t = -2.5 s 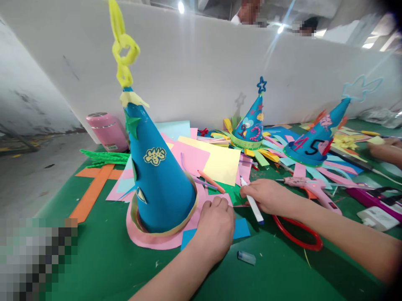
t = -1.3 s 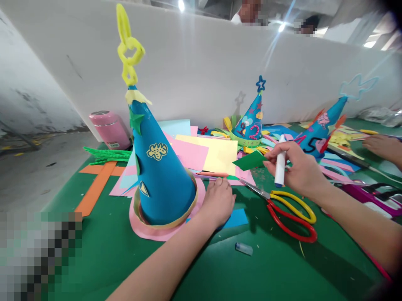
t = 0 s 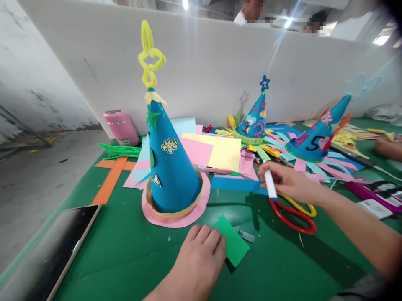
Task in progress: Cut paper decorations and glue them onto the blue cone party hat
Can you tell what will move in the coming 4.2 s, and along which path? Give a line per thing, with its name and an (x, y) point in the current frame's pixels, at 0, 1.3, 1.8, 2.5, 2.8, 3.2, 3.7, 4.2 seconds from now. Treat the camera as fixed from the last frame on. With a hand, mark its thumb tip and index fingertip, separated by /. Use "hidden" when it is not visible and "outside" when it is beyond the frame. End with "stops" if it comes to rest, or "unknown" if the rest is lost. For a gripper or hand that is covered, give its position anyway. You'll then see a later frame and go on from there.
white marker with blue end: (271, 185) (277, 194) (287, 192) (262, 229) (256, 226) (253, 224) (243, 214) (243, 213)
small green paper rectangle: (231, 241) (243, 191) (253, 183) (236, 235) (233, 229) (231, 228) (225, 218) (225, 218)
blue paper strip: (239, 185) (237, 175) stops
blue cone party hat with pink brim and yellow topper: (171, 161) (171, 161) (171, 161) (171, 161) (171, 161) (171, 161) (171, 161) (161, 157)
left hand: (220, 250)/(224, 240) (241, 249)/(250, 232) (237, 193)/(237, 197) outside/(248, 289) (247, 285)/(242, 257) (241, 270)/(238, 246) (237, 260)/(230, 227) (214, 229)/(207, 206)
right hand: (266, 187)/(262, 181) (256, 183)/(264, 185) (265, 181)/(274, 182) (245, 221)/(249, 222) (241, 219)/(244, 220) (240, 217)/(242, 217) (236, 210)/(234, 209) (234, 209)/(233, 206)

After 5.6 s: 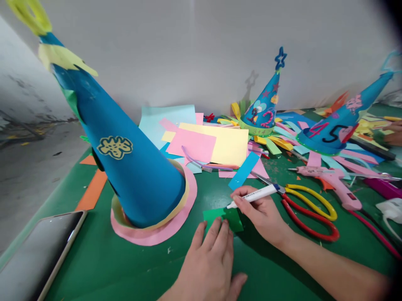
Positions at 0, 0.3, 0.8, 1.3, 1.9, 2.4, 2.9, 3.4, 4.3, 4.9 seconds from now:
white marker with blue end: (256, 196) (253, 198) (253, 198) (253, 198) (263, 202) (256, 205) (256, 204) (255, 205) (259, 200) (257, 200)
right hand: (236, 198)/(234, 200) (235, 200)/(236, 204) (237, 199)/(237, 204) (238, 199)/(236, 204) (245, 204)/(246, 211) (239, 208)/(240, 214) (239, 208)/(240, 214) (238, 210)/(242, 217) (243, 199)/(243, 205) (242, 203)/(247, 209)

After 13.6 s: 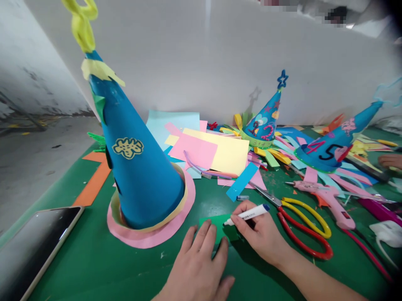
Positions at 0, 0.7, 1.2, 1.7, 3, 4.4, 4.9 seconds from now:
left hand: (232, 279)/(226, 242) (229, 274)/(225, 241) stops
right hand: (234, 217)/(235, 224) (234, 219)/(237, 223) (233, 218)/(235, 223) (232, 219)/(235, 223) (230, 219)/(232, 225) (228, 222)/(231, 224) (227, 223)/(231, 227)

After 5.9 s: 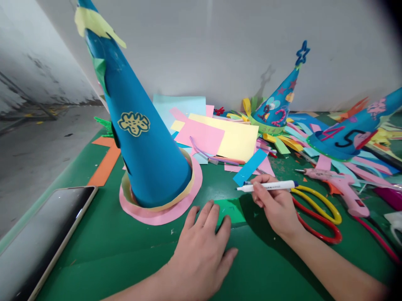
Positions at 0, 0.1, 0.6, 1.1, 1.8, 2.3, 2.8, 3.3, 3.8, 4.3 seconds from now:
white marker with blue end: (268, 186) (274, 185) (268, 197) (265, 197) (266, 199) (264, 201) stops
left hand: (236, 248)/(231, 222) (234, 247)/(231, 221) (234, 246)/(232, 221) (227, 245)/(230, 220) (236, 246)/(234, 221) (236, 245)/(234, 221) (235, 245)/(234, 221) (236, 247)/(234, 221) (233, 246)/(234, 221) (227, 245)/(232, 221)
right hand: (255, 184)/(254, 186) (260, 183)/(257, 182) (254, 197)/(253, 203) (252, 197)/(251, 204) (252, 200)/(254, 208) (249, 201)/(251, 208) stops

